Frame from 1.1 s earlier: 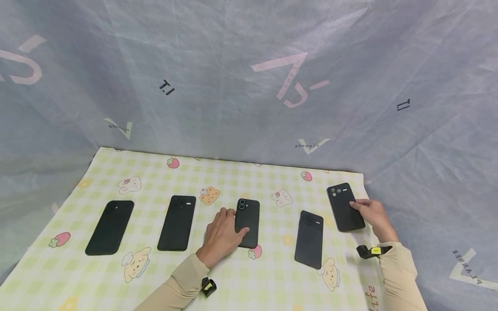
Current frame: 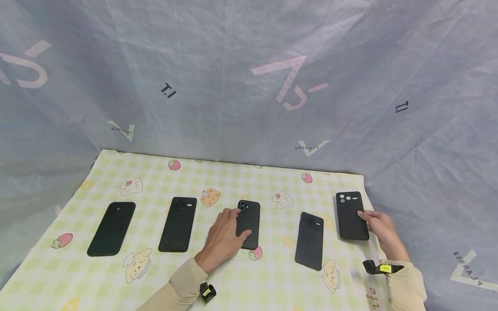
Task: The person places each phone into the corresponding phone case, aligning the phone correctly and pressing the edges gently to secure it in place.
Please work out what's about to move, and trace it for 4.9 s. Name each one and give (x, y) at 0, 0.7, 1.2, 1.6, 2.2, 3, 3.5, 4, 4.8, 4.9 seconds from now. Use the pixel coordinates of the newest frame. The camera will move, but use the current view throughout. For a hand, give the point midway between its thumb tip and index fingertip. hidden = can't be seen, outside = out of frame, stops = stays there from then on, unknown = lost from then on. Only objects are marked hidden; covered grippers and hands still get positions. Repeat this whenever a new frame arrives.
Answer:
black phone case with camera cutouts: (352, 216) (353, 224) (353, 226) (353, 228) (354, 234) (353, 233) (355, 233) (356, 234) (352, 232) (352, 232)
left hand: (247, 221) (290, 224) (312, 221) (312, 227) (311, 227) (311, 225) (309, 228) (307, 229) (307, 236) (307, 236)
right hand: (363, 212) (365, 218) (365, 220) (365, 222) (365, 227) (366, 227) (369, 228) (369, 228) (366, 226) (365, 226)

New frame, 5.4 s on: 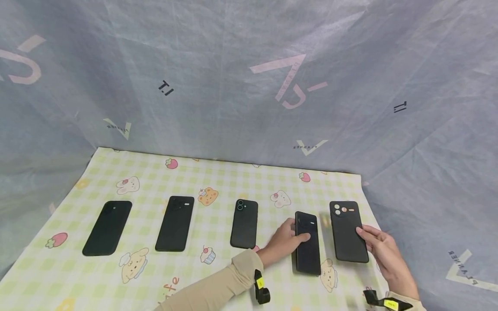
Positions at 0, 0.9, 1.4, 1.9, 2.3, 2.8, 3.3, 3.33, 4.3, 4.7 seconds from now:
black phone case with camera cutouts: (349, 232) (324, 234) (314, 236) (313, 236) (312, 235) (312, 235) (312, 235) (312, 236) (309, 224) (311, 226)
dark phone with round camera module: (307, 243) (307, 239) (310, 239) (309, 238) (310, 238) (311, 237) (311, 237) (311, 237) (308, 225) (311, 227)
left hand: (306, 229) (303, 221) (301, 215) (301, 215) (302, 215) (307, 221) (306, 224) (306, 224) (301, 212) (302, 214)
right hand: (361, 226) (332, 230) (323, 232) (321, 232) (322, 233) (320, 234) (319, 234) (319, 234) (323, 231) (327, 232)

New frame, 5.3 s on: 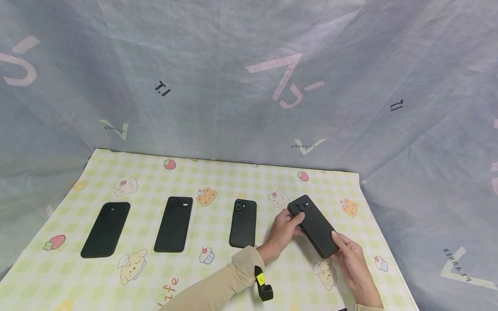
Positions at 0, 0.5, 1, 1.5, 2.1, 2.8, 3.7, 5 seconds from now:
black phone case with camera cutouts: (314, 226) (318, 234) (319, 241) (318, 244) (317, 242) (319, 239) (318, 234) (317, 233)
dark phone with round camera module: (314, 228) (317, 235) (318, 243) (317, 245) (316, 242) (318, 240) (317, 235) (317, 234)
left hand: (304, 214) (301, 213) (301, 222) (295, 226) (294, 225) (296, 223) (296, 220) (299, 219)
right hand: (331, 231) (334, 235) (333, 238) (332, 239) (330, 236) (334, 231) (338, 245) (338, 246)

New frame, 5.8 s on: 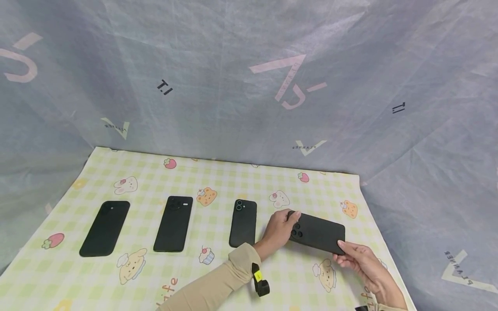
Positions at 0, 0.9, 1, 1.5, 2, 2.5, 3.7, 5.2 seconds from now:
black phone case with camera cutouts: (317, 232) (318, 233) (318, 233) (317, 233) (316, 232) (317, 233) (318, 237) (317, 265)
dark phone with round camera module: (316, 233) (317, 234) (318, 234) (317, 234) (316, 233) (317, 234) (318, 238) (317, 265)
left hand: (298, 219) (302, 218) (302, 218) (298, 219) (296, 219) (295, 220) (299, 220) (306, 237)
right hand: (337, 247) (340, 250) (340, 250) (341, 249) (340, 248) (341, 250) (342, 258) (326, 263)

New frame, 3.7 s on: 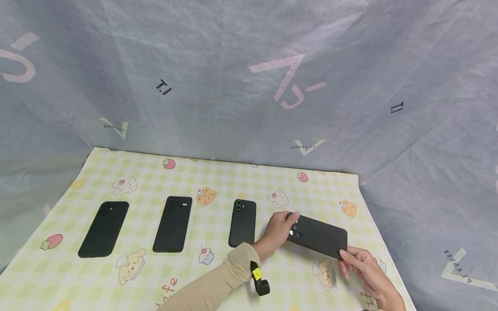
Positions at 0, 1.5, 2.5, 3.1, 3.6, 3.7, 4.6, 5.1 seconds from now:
black phone case with camera cutouts: (317, 237) (317, 265) (318, 253) stops
dark phone with round camera module: (317, 238) (317, 265) (318, 253) stops
left hand: (298, 220) (306, 237) (301, 224) (301, 226) (301, 223) (301, 224) (300, 222) (302, 227)
right hand: (341, 257) (326, 263) (323, 252) stops

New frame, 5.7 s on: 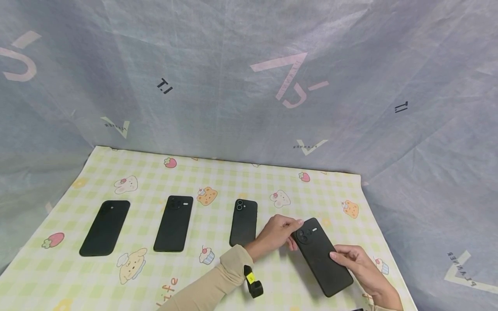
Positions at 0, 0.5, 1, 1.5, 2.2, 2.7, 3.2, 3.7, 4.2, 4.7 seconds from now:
black phone case with camera cutouts: (322, 257) (323, 258) (323, 258) (321, 262) (316, 263) (318, 273) (315, 263) (313, 255) (314, 248) (312, 241)
dark phone with round camera module: (322, 257) (323, 258) (323, 258) (321, 262) (316, 263) (318, 273) (315, 263) (313, 255) (314, 248) (312, 241)
left hand: (307, 229) (307, 229) (307, 229) (307, 229) (306, 230) (311, 235) (305, 231) (307, 241) (308, 237) (305, 230)
right hand: (329, 257) (329, 257) (329, 258) (325, 259) (324, 248) (320, 246) (319, 239) (320, 234) (322, 236) (321, 239)

